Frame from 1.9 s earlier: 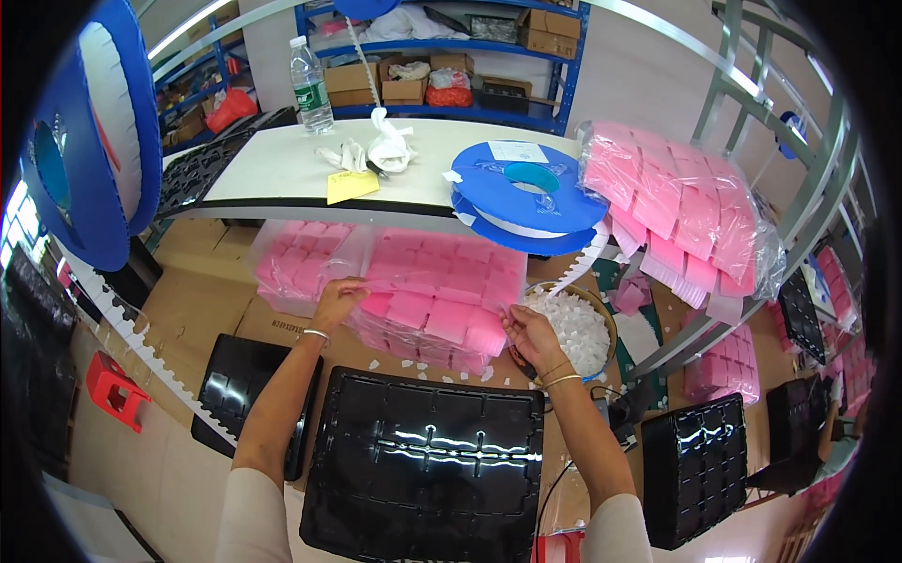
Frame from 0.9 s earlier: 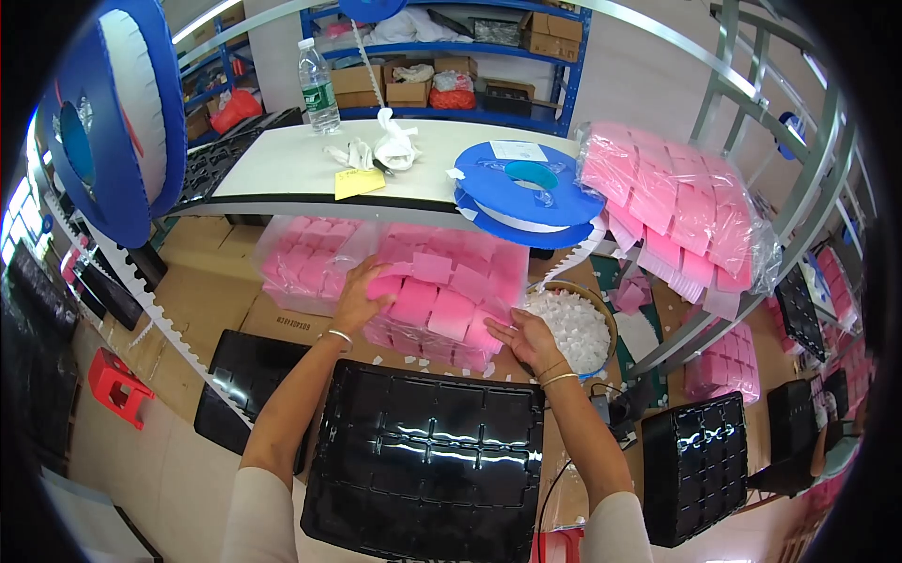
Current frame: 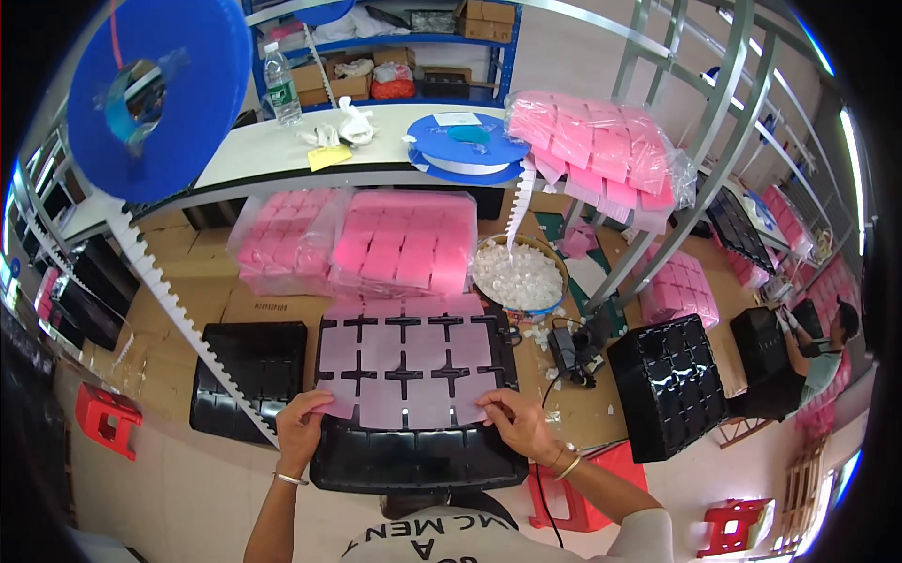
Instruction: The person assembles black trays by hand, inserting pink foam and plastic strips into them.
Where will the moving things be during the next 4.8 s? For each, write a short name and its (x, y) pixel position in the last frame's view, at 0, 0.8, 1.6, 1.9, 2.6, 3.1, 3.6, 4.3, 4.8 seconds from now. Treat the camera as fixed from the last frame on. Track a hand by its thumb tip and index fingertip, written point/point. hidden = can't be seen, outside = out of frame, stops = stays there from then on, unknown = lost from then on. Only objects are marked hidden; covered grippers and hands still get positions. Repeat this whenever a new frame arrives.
black plastic tray: (417, 411) (417, 411) (417, 411) (422, 402) (419, 409) (419, 405) (415, 403) (380, 416) (163, 413)
pink slotted foam sheet: (404, 360) (416, 399) (415, 405) (419, 401) (418, 407) (419, 403) (413, 403) (373, 416) hidden
left hand: (321, 408)/(329, 397) (336, 455)/(344, 446) (310, 444)/(308, 425) (369, 340)/(321, 310) (345, 346)/(323, 318) (349, 428)/(302, 376) (333, 471)/(308, 403) (289, 480)/(294, 460) (192, 484)/(193, 479)
right hand: (491, 407)/(485, 401) (513, 448)/(509, 442) (524, 421)/(540, 393) (474, 339)/(517, 308) (488, 337)/(511, 316) (490, 439)/(539, 380) (500, 467)/(530, 403) (507, 515)/(522, 387) (400, 461)/(385, 429)

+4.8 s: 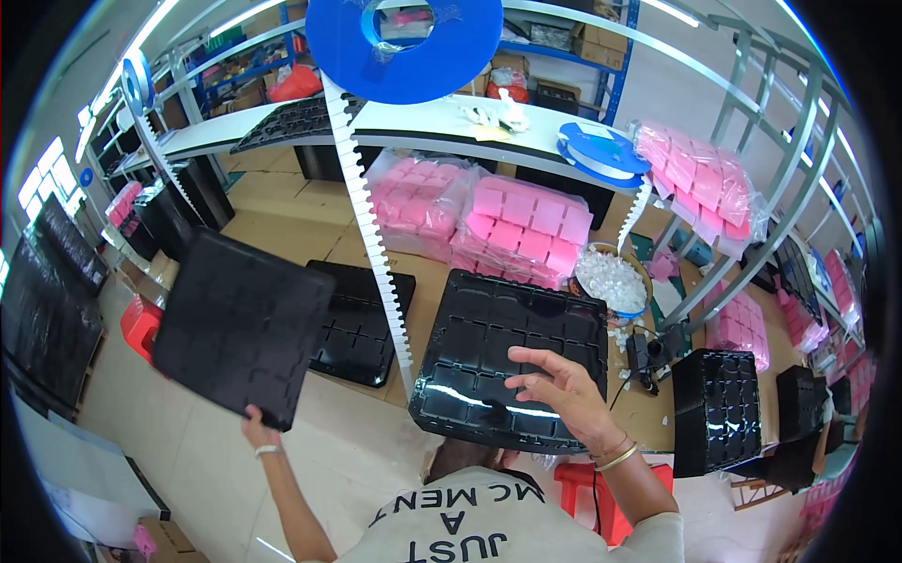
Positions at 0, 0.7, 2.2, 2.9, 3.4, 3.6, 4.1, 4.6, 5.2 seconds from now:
black plastic tray: (240, 328) (336, 322) stops
white notched plastic strip: (366, 225) (366, 225) (372, 226) (350, 233) (366, 248) (387, 219) (359, 199) (373, 202) (320, 282)
left hand: (246, 403)/(247, 400) (334, 374)/(317, 388) (396, 362)/(391, 353) (410, 385)/(414, 383) (382, 447)/(377, 452) (398, 459)/(393, 460) (429, 415)/(425, 426) (419, 412)/(418, 423) (416, 418)/(420, 426)
right hand: (524, 383)/(512, 356) (540, 385)/(528, 375) (510, 400)/(496, 391) (438, 391)/(439, 385) (471, 291)/(473, 289) (468, 288)/(471, 285) (467, 285)/(471, 286) (441, 403)/(444, 398) (434, 428)/(437, 423)

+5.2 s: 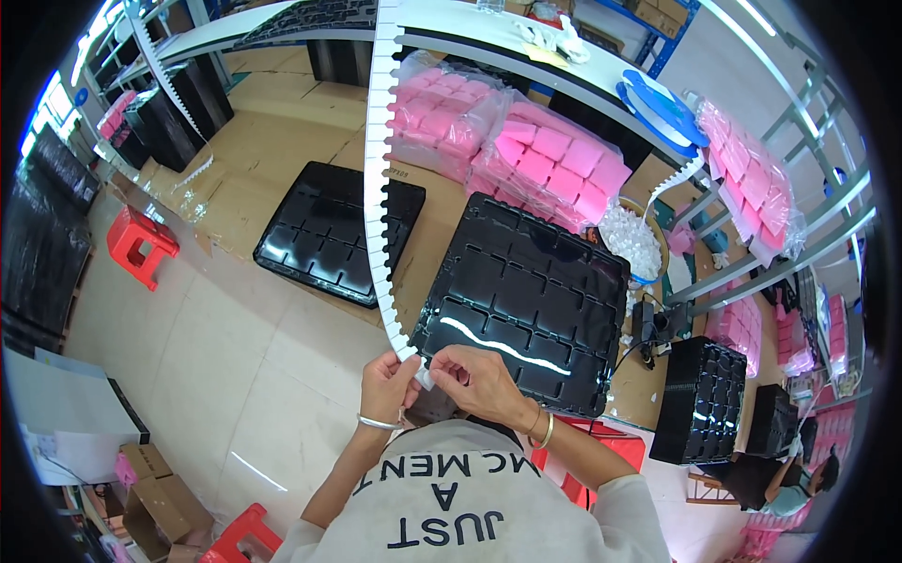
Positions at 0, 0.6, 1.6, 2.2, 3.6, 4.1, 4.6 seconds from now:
white notched plastic strip: (376, 190) (477, 189) (458, 183) (451, 186) (429, 210) (380, 201) (412, 210)
left hand: (417, 356)/(420, 365) (399, 397)/(394, 400) (426, 366)/(435, 357) (438, 345)/(444, 338) (448, 355)/(446, 347) (464, 374)/(465, 371) (454, 373)/(454, 370)
right hand: (439, 372)/(441, 367) (452, 335)/(457, 335) (477, 363)/(481, 362) (475, 349)/(482, 344) (488, 368)/(494, 367) (480, 381)/(483, 372) (479, 393)/(481, 384)

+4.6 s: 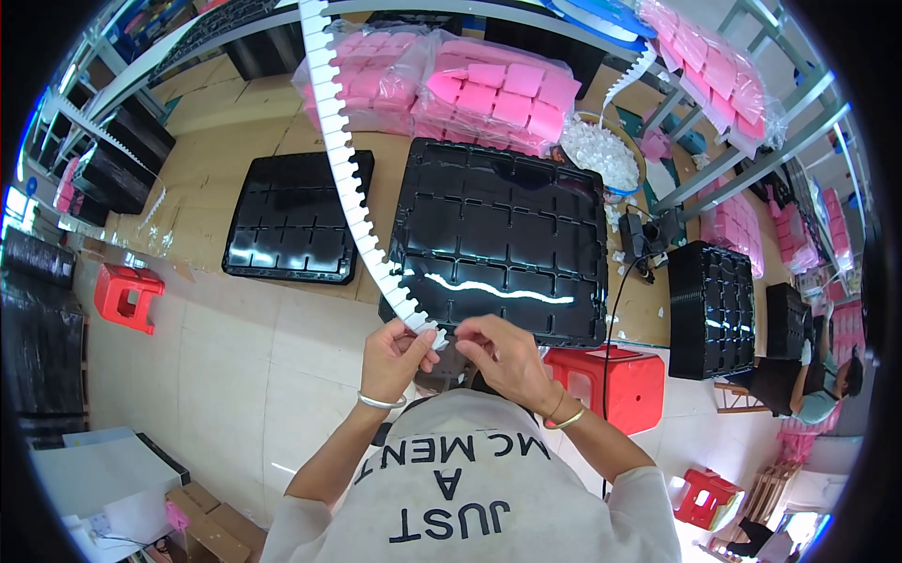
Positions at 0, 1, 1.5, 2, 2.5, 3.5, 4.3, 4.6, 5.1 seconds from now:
white notched plastic strip: (345, 176) (380, 174) (475, 170) (587, 156) (466, 160) (369, 171) (340, 89) (310, 112) (320, 41)
left hand: (432, 332)/(433, 329) (367, 376)/(363, 376) (411, 392)/(408, 386) (426, 383)/(421, 374) (433, 363)/(429, 354) (479, 363)/(476, 351) (371, 352)/(367, 357) (365, 348)/(360, 352) (348, 327)/(330, 313)
right hand: (462, 348)/(462, 338) (587, 314)/(588, 309) (589, 325)/(588, 322) (580, 317)/(581, 313) (582, 317)/(581, 315) (494, 359)/(498, 351) (602, 215)/(602, 212) (585, 184)/(585, 183) (576, 191)/(579, 191)

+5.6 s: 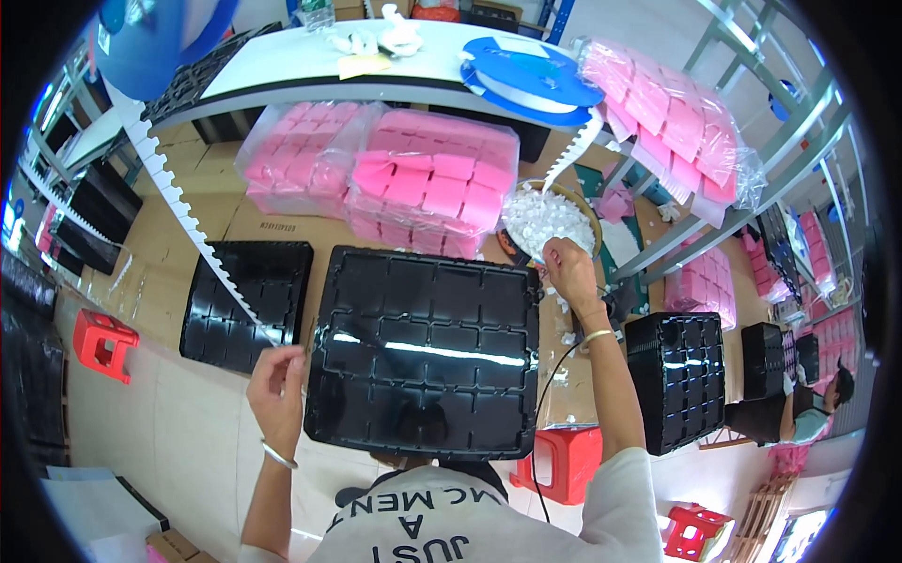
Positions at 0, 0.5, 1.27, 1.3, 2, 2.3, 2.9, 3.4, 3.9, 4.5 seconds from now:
pink slotted foam sheet: (434, 172) (427, 175) (430, 181) (431, 181) (431, 206) (430, 276) (427, 345) stops
left hand: (295, 359)/(294, 352) (343, 172)/(327, 155) (359, 183)/(358, 176) (358, 180)/(358, 175) (341, 218)/(345, 210) (332, 311)/(336, 308) (326, 405)/(332, 403) (326, 412)/(331, 409) (334, 304)/(301, 272) (350, 255)/(326, 243)
right hand: (550, 256)/(550, 255) (524, 227)/(529, 215) (497, 217)/(492, 218) (496, 220)/(491, 219) (524, 241)/(523, 235) (525, 338)/(525, 328) (520, 425)/(523, 416) (514, 435)/(515, 426) (525, 328)/(559, 301) (512, 281)/(535, 267)

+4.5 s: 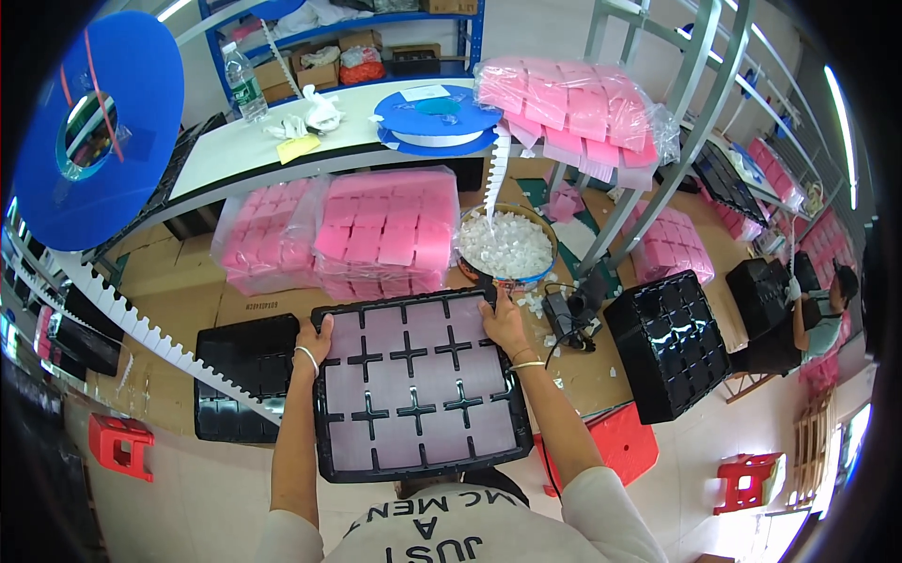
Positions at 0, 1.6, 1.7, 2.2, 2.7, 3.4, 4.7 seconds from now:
black plastic tray: (419, 384) (409, 385) (418, 384) (418, 382) (157, 412) (245, 385) (226, 411)
white notched plastic strip: (158, 342) (158, 342) (158, 342) (158, 342) (158, 342) (158, 342) (172, 395)
left hand: (330, 316)/(308, 311) (337, 453)/(313, 416) (360, 466)/(333, 424) (376, 461)/(397, 432) (192, 517)/(172, 501) (255, 426)/(243, 448) (302, 449)/(309, 454)
right hand: (480, 303)/(498, 284) (499, 426)/(525, 382) (500, 423)/(527, 380) (516, 418)/(524, 369) (409, 504)/(383, 476) (423, 501)/(406, 485) (357, 494)/(342, 459)

